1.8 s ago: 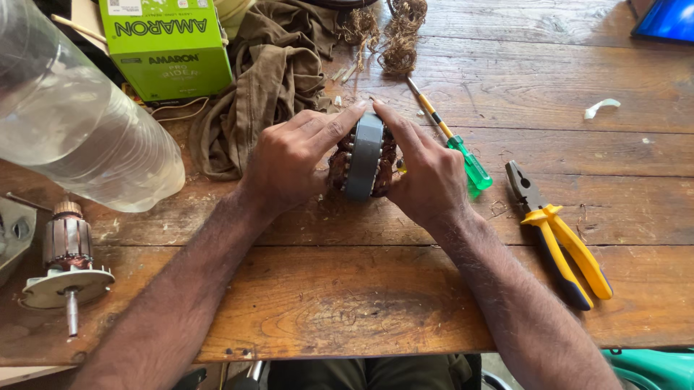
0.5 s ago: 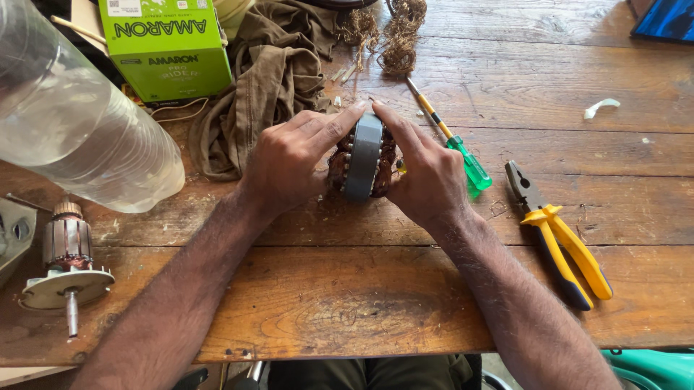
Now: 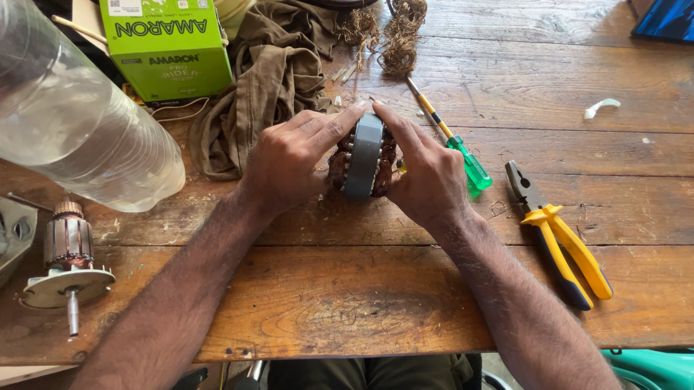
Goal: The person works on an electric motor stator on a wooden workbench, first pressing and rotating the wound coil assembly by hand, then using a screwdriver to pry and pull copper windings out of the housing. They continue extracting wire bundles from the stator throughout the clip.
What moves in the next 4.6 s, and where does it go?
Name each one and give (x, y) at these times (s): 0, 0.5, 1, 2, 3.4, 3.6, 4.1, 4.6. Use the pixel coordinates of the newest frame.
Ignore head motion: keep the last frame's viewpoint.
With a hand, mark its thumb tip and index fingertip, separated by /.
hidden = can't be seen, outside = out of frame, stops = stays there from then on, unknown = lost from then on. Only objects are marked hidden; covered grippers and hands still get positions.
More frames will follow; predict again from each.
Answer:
left hand: (344, 136)/(361, 102) (348, 138)/(361, 102) (342, 143)/(358, 104) (336, 129)/(354, 104) (353, 147)/(356, 99) (355, 148)/(357, 98) (359, 139)/(361, 100) (363, 155)/(369, 108)

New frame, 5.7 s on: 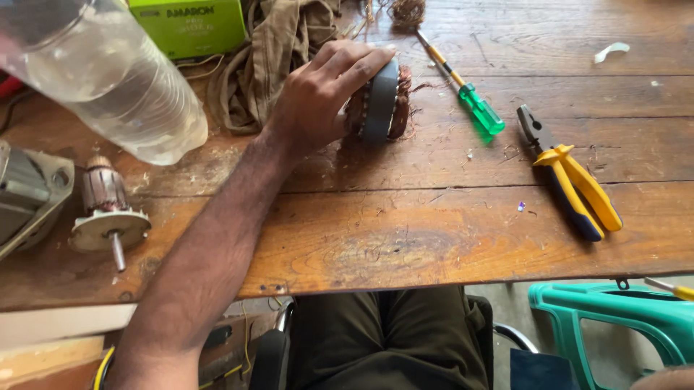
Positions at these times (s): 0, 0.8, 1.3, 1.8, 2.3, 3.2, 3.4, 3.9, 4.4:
grey motor stator with copper windings: (378, 102) (378, 100) (376, 103) (379, 97) (369, 91) (384, 97) (385, 100) (379, 99) (379, 98)
thin yellow screwdriver: (681, 291) outside (652, 234) (532, 169) (426, 103) hidden hidden (418, 112) (423, 112)
left hand: (385, 94)/(399, 40) (360, 79)/(391, 44) (361, 73)/(388, 39) (358, 87)/(383, 49) (370, 99)/(374, 38) (364, 80)/(387, 41) (367, 86)/(390, 45) (372, 98)/(386, 45) (353, 105)/(343, 39)
right hand: (609, 292)/(624, 280) (638, 284)/(654, 276) unknown

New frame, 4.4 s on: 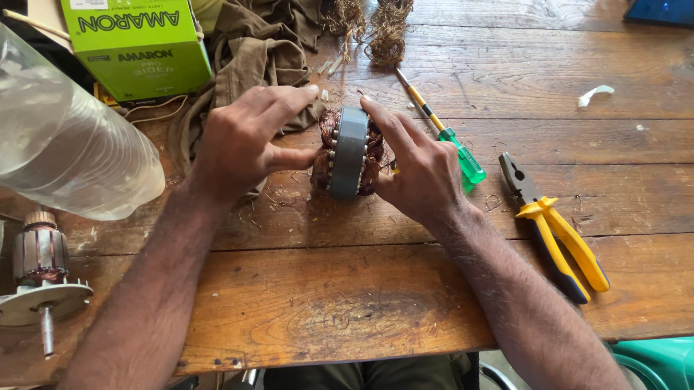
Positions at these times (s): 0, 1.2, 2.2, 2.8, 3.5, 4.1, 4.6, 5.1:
left hand: (319, 162)/(309, 89) (340, 146)/(317, 130) (333, 137)/(327, 142) (337, 137)/(325, 137) (337, 136)/(323, 138) (336, 148)/(334, 138) (353, 174)/(346, 134) (358, 178)/(341, 155)

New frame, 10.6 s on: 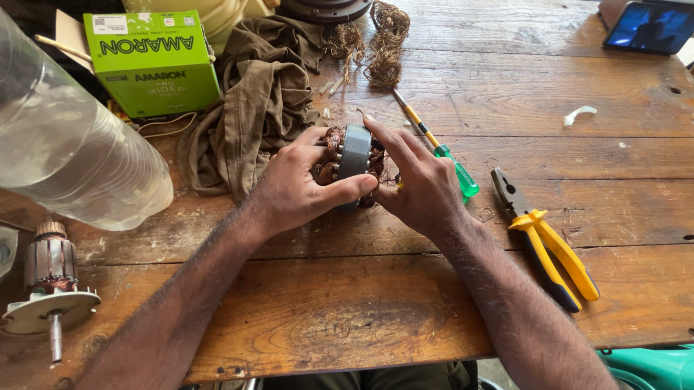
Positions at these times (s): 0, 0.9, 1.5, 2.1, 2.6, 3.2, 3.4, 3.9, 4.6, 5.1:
thin yellow screwdriver: (401, 184) (400, 185) (401, 185) (401, 185) (401, 185) (390, 182) (384, 178) (385, 184) (385, 188) hidden
left hand: (367, 187)/(351, 164) (367, 187)/(351, 165) (367, 187)/(351, 167) (369, 189)/(350, 166) (368, 188)/(350, 167) (367, 186)/(342, 145) (369, 185)/(345, 146) (371, 189)/(342, 146) (367, 187)/(348, 165) (367, 186)/(349, 162)

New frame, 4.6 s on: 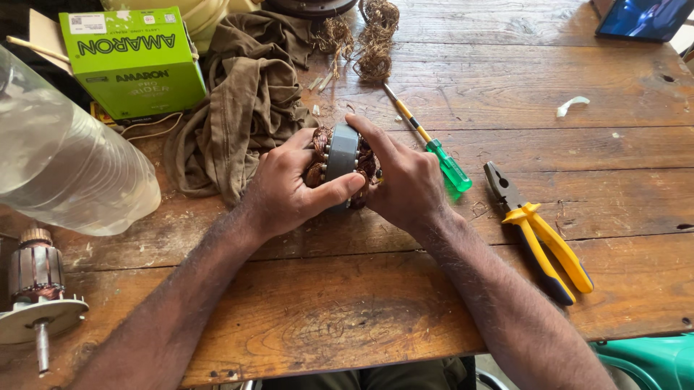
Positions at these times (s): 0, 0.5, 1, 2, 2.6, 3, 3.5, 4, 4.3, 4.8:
left hand: (355, 185)/(338, 163) (356, 184)/(338, 160) (357, 184)/(338, 157) (356, 183)/(340, 160) (356, 184)/(339, 156) (356, 183)/(340, 160) (356, 184)/(341, 162) (356, 184)/(340, 163) (357, 184)/(340, 163) (362, 184)/(336, 149)

